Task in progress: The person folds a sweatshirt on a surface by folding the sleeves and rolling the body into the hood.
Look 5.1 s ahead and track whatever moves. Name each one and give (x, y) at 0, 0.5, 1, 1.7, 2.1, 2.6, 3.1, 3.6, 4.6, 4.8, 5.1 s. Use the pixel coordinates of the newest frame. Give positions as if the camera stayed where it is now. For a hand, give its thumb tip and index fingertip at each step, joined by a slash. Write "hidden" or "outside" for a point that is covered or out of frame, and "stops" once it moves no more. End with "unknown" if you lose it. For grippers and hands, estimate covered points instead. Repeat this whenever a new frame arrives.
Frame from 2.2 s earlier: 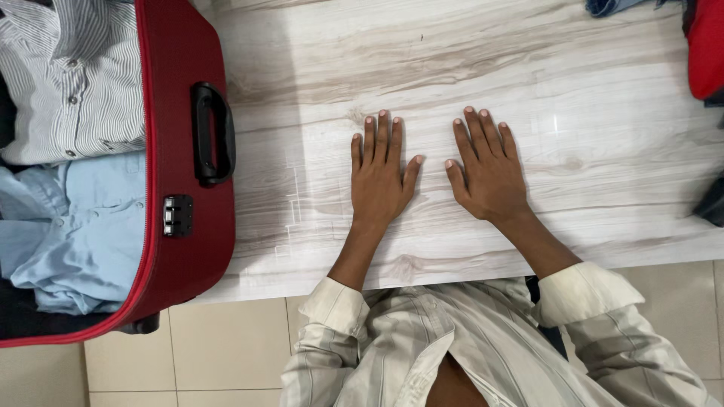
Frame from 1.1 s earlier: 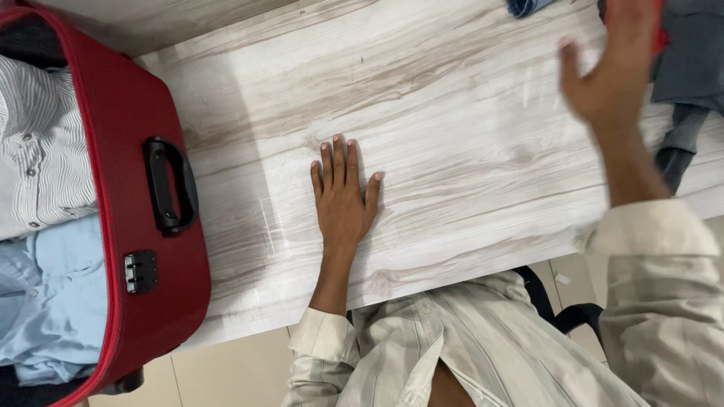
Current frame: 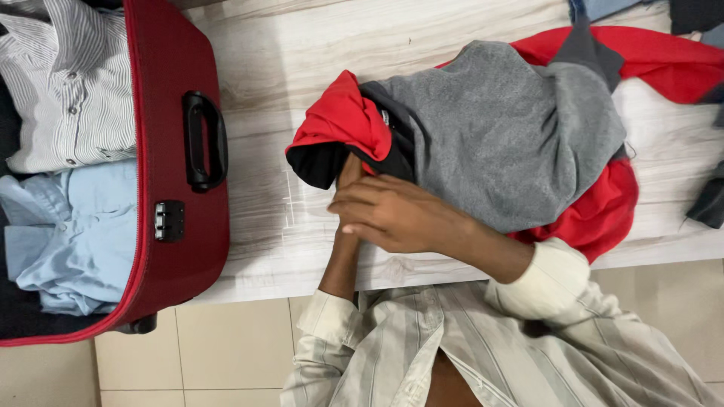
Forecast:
red and grey hooded sweatshirt: (498, 136) (401, 130) (396, 138) (420, 117) (397, 133) (400, 127) (407, 146) (379, 143) (351, 141) (353, 142) (372, 144)
left hand: (374, 174)/(369, 147) (245, 90)/(254, 65) (371, 202)/(355, 185) (293, 212)/(278, 193) (447, 253)/(396, 182) (437, 207)/(415, 196) (380, 245)/(359, 253) (400, 233)/(408, 186) (306, 199)/(312, 181) (317, 191)/(320, 172) (317, 182)/(315, 166)
right hand: (351, 229)/(336, 209) (524, 182)/(546, 137) (517, 201)/(507, 192) (651, 106)/(642, 99) (480, 218)/(465, 205) (444, 249)/(458, 180) (555, 140)/(551, 130) (424, 238)/(417, 214) (399, 213)/(405, 168) (434, 162)/(427, 138) (479, 179)/(479, 152)

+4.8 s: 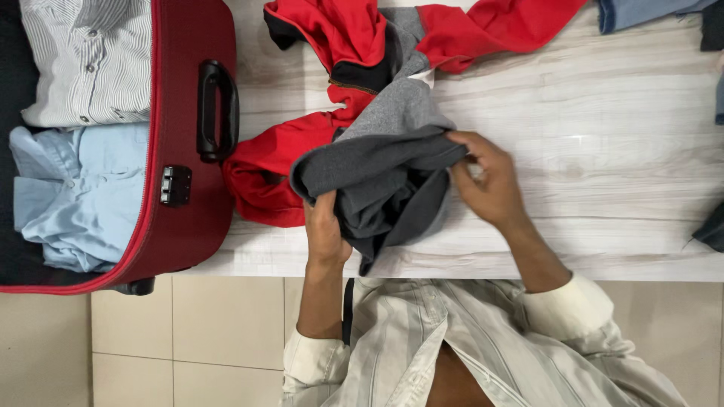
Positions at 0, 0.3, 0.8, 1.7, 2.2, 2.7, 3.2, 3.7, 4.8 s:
red and grey hooded sweatshirt: (379, 130) (399, 134) (407, 133) (418, 134) (386, 133) (379, 138) (378, 153) (419, 169) (424, 180)
left hand: (331, 178)/(335, 158) (332, 168)/(332, 152) (375, 185)/(371, 173) (434, 176)/(430, 147) (278, 81)/(289, 76) (365, 214)/(321, 173) (414, 220)/(412, 196) (442, 284)/(434, 252) (435, 249)/(422, 210)
right hand: (454, 161)/(450, 136) (501, 183)/(503, 155) (536, 178)/(543, 166) (500, 215)/(488, 170) (491, 222)/(480, 168) (458, 208)/(462, 174) (462, 219)/(459, 182) (483, 220)/(478, 183) (471, 229)/(489, 190)

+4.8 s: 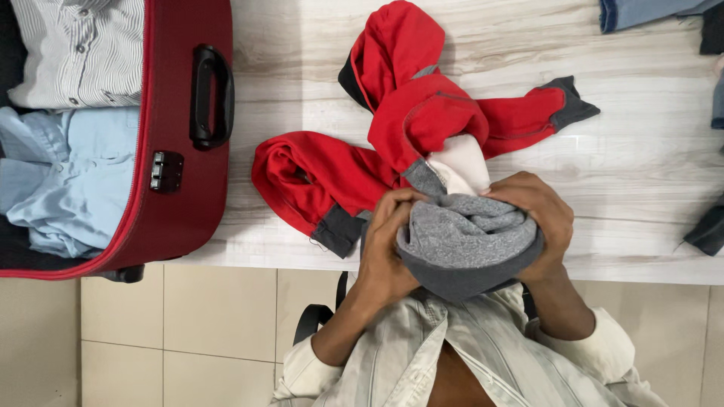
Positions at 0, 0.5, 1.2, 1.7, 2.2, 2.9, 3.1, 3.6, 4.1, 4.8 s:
red and grey hooded sweatshirt: (430, 175) (436, 181) (435, 182) (431, 188) (419, 189) (429, 187) (422, 188) (436, 189) (423, 194) (424, 196)
left hand: (437, 246)/(426, 206) (435, 261)/(422, 206) (434, 233)/(415, 195) (431, 218)/(406, 197) (417, 203)/(401, 183) (434, 214)/(420, 201) (415, 200)/(403, 184) (435, 226)/(417, 193) (412, 215)/(394, 199) (420, 221)/(403, 190)
right hand: (475, 228)/(497, 189) (478, 205)/(495, 174) (455, 224)/(473, 183) (452, 222)/(469, 176) (441, 238)/(457, 218) (437, 243)/(461, 201) (439, 247)/(452, 205) (458, 216)/(499, 172) (449, 239)/(457, 199) (445, 243)/(459, 180)

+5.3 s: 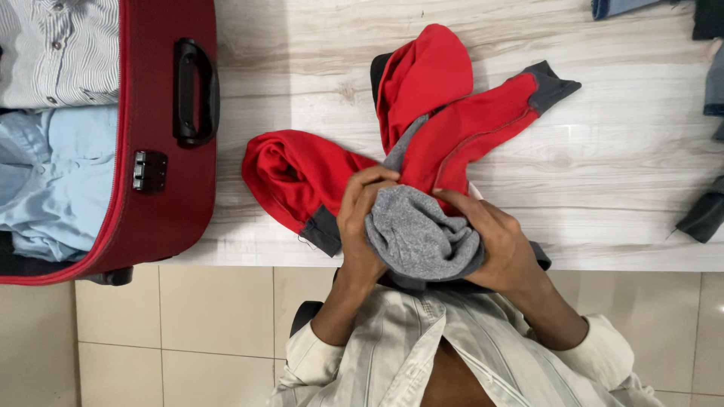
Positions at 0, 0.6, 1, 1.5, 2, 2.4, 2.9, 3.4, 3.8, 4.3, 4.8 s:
red and grey hooded sweatshirt: (416, 192) (418, 191) (422, 191) (421, 186) (428, 190) (430, 190) (422, 197) (432, 197) (421, 198) (427, 200) (422, 195)
left hand: (417, 217)/(395, 186) (423, 217)/(402, 185) (429, 225)/(401, 189) (427, 208)/(404, 179) (437, 222)/(421, 180) (431, 225)/(404, 190) (422, 210)/(410, 179) (429, 240)/(417, 191) (426, 216)/(411, 185) (432, 235)/(416, 191) (425, 216)/(413, 184)
right hand: (434, 257)/(446, 194) (443, 249)/(464, 189) (447, 227)/(458, 179) (447, 239)/(464, 191) (458, 228)/(481, 189) (446, 230)/(466, 179) (442, 271)/(445, 224) (453, 234)/(479, 191) (445, 268)/(454, 213) (448, 238)/(473, 191) (447, 242)/(459, 185)

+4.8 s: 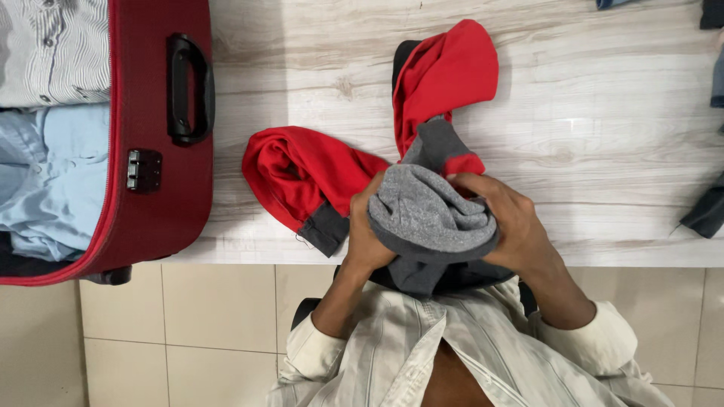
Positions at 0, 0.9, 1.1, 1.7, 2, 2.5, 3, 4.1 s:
red and grey hooded sweatshirt: (421, 192) (416, 118) (417, 111) (416, 117) (416, 120) (421, 139) (414, 148) (427, 160)
left hand: (424, 214)/(412, 182) (414, 100)/(416, 56) (414, 94)/(415, 53) (404, 85)/(406, 51) (390, 88)/(395, 54) (355, 64)/(396, 65) (383, 86)/(368, 53) (376, 83)/(383, 62)
right hand: (446, 240)/(457, 182) (447, 63)/(460, 22) (448, 56)/(462, 13) (451, 60)/(476, 30) (455, 74)/(467, 37) (477, 51)/(435, 49) (481, 36)/(436, 30) (453, 142)/(440, 117)

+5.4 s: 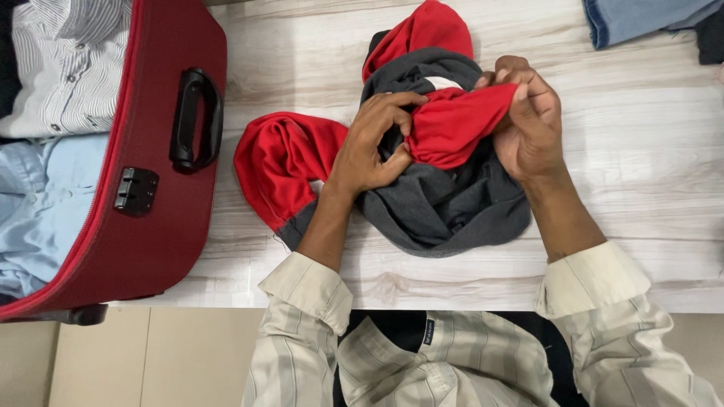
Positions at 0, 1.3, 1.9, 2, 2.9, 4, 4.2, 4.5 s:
left hand: (407, 146)/(402, 130) (422, 162)/(437, 114) (432, 166)/(436, 90) (433, 171)/(445, 101) (433, 149)/(430, 132) (413, 115)/(408, 129) (430, 138)/(422, 121) (432, 138)/(438, 107)
right hand: (509, 94)/(498, 100) (466, 142)/(466, 131) (451, 150)/(442, 133) (450, 149)/(445, 135) (464, 135)/(449, 111) (459, 129)/(451, 126) (462, 124)/(452, 116) (456, 141)/(445, 105)

